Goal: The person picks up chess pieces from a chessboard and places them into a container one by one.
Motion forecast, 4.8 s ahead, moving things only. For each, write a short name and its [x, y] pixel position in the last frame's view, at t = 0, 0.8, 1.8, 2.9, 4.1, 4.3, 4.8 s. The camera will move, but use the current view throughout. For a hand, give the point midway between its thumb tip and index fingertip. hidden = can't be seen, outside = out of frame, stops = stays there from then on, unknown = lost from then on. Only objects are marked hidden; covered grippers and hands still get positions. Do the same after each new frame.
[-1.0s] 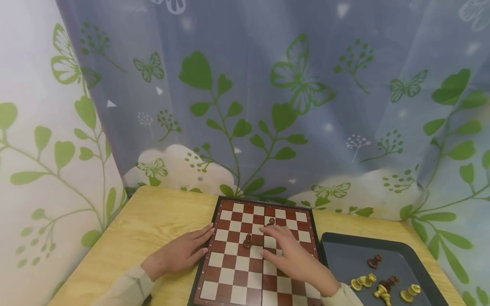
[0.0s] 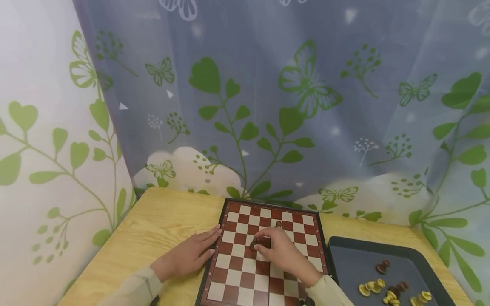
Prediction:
dark brown chess pawn: [253, 245] [254, 237] [329, 252] [382, 266] [370, 266] stops
right hand: [253, 238] [254, 232] [327, 240] [377, 254] [366, 257] stops

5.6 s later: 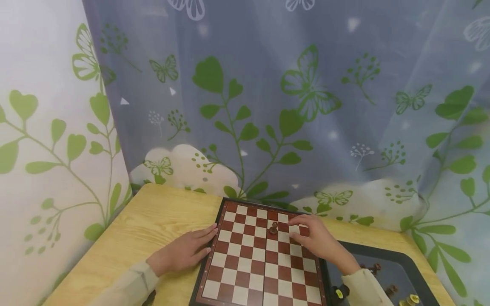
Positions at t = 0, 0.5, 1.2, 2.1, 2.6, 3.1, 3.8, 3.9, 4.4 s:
dark brown chess pawn: [273, 229] [274, 228] [272, 228] [291, 224] [303, 230] [314, 237] [331, 254] [335, 256] [343, 269]
right hand: [286, 225] [273, 222] [272, 221] [290, 216] [301, 223] [312, 229] [329, 244] [331, 247] [340, 260]

